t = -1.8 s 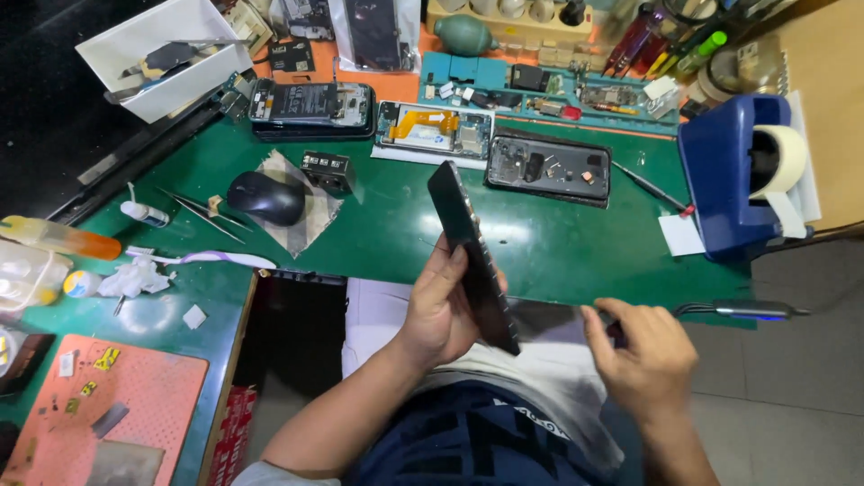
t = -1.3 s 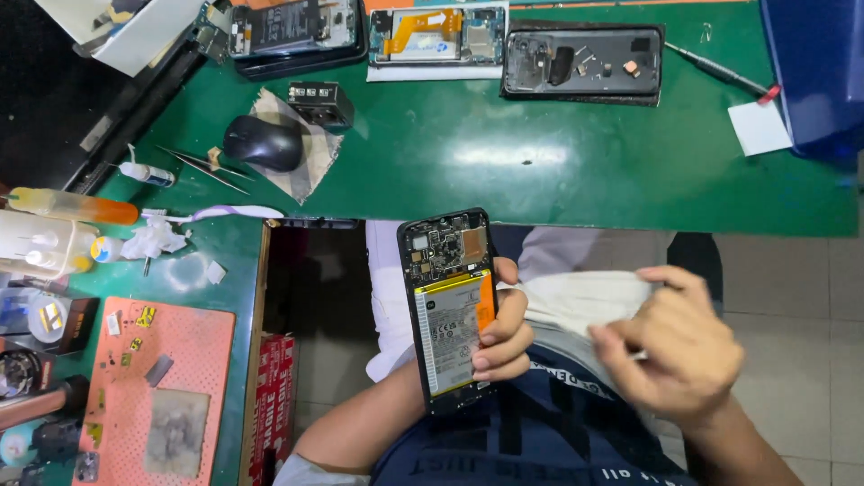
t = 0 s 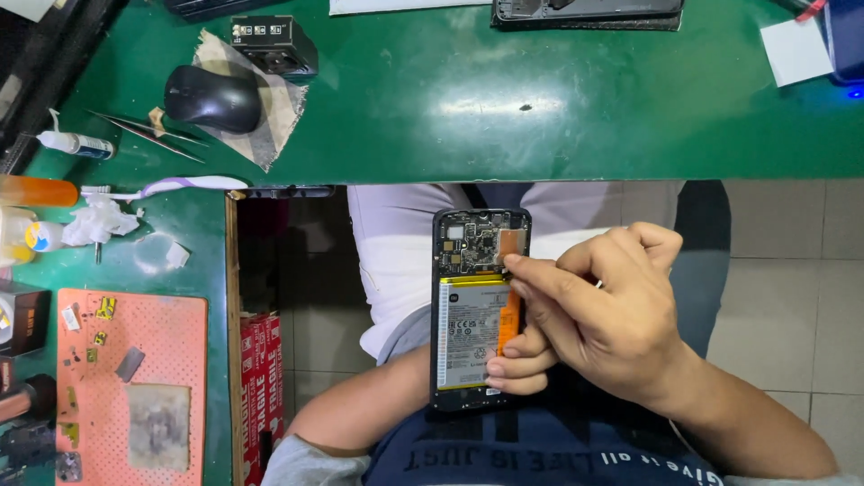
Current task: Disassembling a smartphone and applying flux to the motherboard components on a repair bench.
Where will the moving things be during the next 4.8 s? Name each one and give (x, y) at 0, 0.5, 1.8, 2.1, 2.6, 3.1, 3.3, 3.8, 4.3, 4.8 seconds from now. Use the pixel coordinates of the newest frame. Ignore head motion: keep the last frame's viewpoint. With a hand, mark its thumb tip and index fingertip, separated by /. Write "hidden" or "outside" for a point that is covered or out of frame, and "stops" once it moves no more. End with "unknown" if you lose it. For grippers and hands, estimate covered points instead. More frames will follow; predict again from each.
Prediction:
black smartphone with exposed battery and motherboard: (479, 308) (479, 300) (517, 286) (521, 290) (527, 284) (510, 298) (510, 291) (516, 292) (524, 274) (525, 274)
left hand: (504, 254)/(519, 285) (504, 290)/(506, 341) (514, 295)/(550, 247) (520, 304)/(545, 247) (536, 318)/(549, 281) (498, 254)/(561, 274) (506, 258)/(558, 263) (523, 277)/(555, 259) (533, 288)/(537, 298) (528, 290)/(527, 231)
right hand: (522, 276)/(515, 261) (512, 268)/(513, 265) (543, 398)/(579, 383) (517, 388)/(577, 373) (515, 379)/(565, 356) (576, 353)/(585, 346) (580, 344)/(587, 345) (566, 289)/(571, 282) (554, 245)/(556, 211) (551, 248)/(546, 205)

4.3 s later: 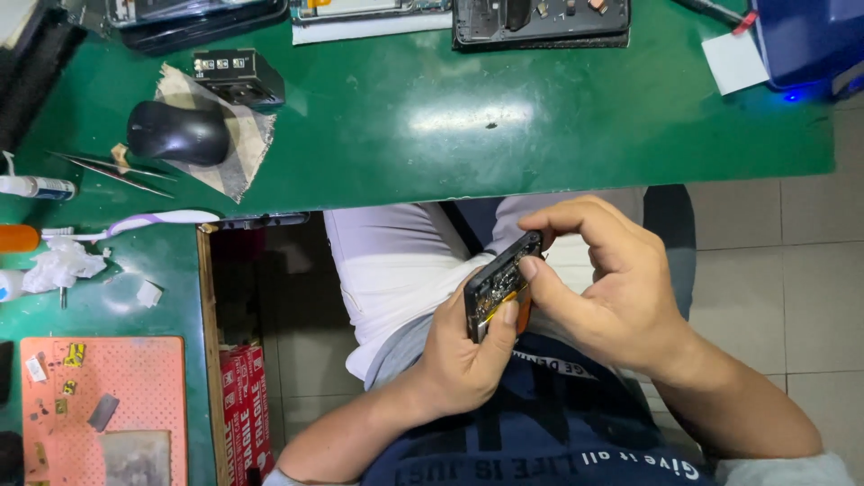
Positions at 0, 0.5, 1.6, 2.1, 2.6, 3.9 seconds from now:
black smartphone with exposed battery and motherboard: (502, 290) (504, 290) (491, 285) (405, 360) (320, 340) (243, 283)
small black box with ports: (239, 77) (239, 77) (239, 77) (239, 77) (100, 84) (96, 84)
black computer mouse: (178, 132) (178, 132) (178, 132) (178, 132) (178, 132) (210, 112)
left hand: (512, 304)/(517, 312) (508, 305)/(503, 248) (482, 334)/(471, 265) (410, 376)/(416, 322) (304, 344)/(342, 287) (221, 270)/(270, 229)
right hand: (529, 260)/(528, 227) (526, 263)/(519, 222) (528, 249)/(527, 220) (272, 141)/(221, 75) (91, 107)/(42, 60) (191, 143)/(148, 112)

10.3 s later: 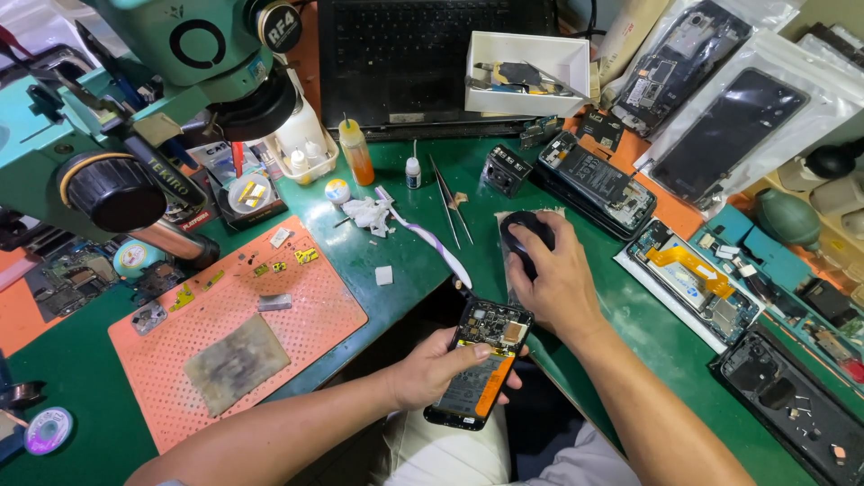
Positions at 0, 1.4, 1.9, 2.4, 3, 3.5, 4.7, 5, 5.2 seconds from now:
black smartphone with exposed battery and motherboard: (478, 363) (479, 363) (478, 363) (479, 364) (479, 364) (479, 365) (474, 352) (471, 349) (466, 345)
left hand: (488, 347)/(519, 350) (488, 347)/(520, 352) (487, 349)/(518, 352) (487, 347)/(520, 352) (488, 349)/(520, 354) (489, 350)/(520, 353) (480, 335)/(511, 330) (481, 332)/(507, 325) (473, 327)/(497, 319)

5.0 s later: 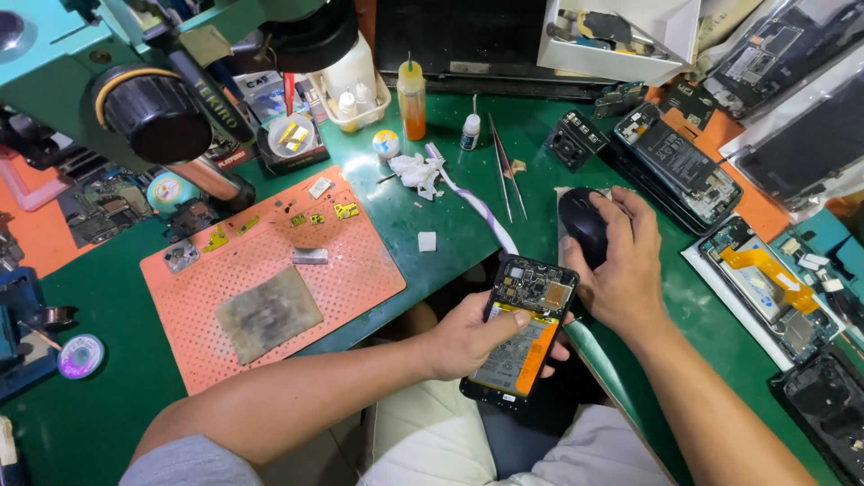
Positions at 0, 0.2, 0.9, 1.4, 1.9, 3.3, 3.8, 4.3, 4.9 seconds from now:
black smartphone with exposed battery and motherboard: (520, 332) (514, 328) (514, 323) (510, 316) (509, 313) stops
left hand: (534, 316)/(562, 312) (526, 310)/(552, 304) (521, 310)/(546, 307) (518, 305)/(542, 299) (520, 307)/(543, 297) (511, 292)/(542, 296) (512, 293)/(542, 294) (511, 290)/(542, 287) (514, 293)/(542, 286)
right hand: (570, 239)/(595, 197) (569, 240)/(594, 200) (577, 270)/(590, 236) (572, 290)/(560, 261) (568, 293)/(560, 256) (560, 283)/(557, 250) stops

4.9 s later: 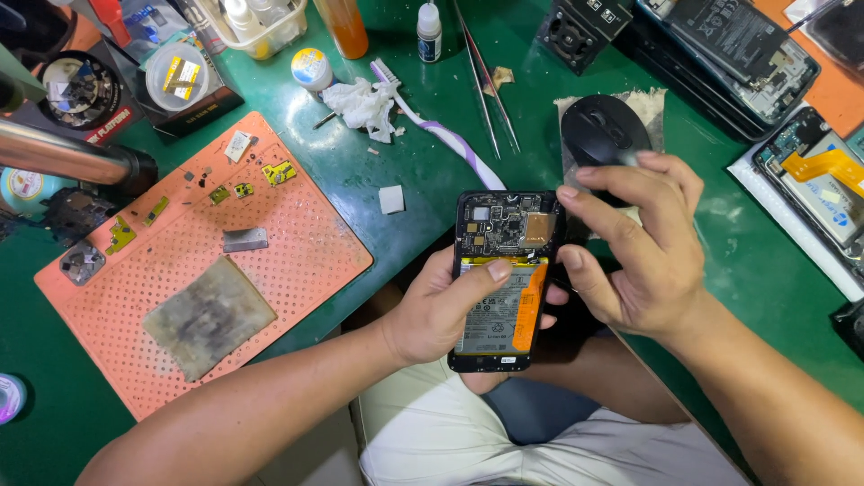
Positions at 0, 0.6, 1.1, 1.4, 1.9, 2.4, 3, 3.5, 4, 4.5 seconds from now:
black smartphone with exposed battery and motherboard: (502, 281) (526, 286) (508, 301) (502, 295) (510, 303) (510, 303) (507, 303) (506, 306) stops
left hand: (508, 265)/(545, 245) (533, 321)/(545, 224) (514, 306)/(524, 211) (496, 303)/(525, 220) (505, 311)/(534, 224) (499, 312)/(522, 266) (495, 314)/(524, 273) (494, 313)/(524, 272) (510, 315)/(552, 257) (509, 317)/(555, 261)
right hand: (571, 249)/(567, 197) (560, 250)/(572, 212) (571, 254)/(580, 209) (533, 274)/(533, 271) (543, 279)/(528, 273) (544, 276)/(532, 275) (552, 288)/(559, 261) (549, 289)/(561, 259) (594, 162)/(623, 92) (583, 169)/(608, 106)

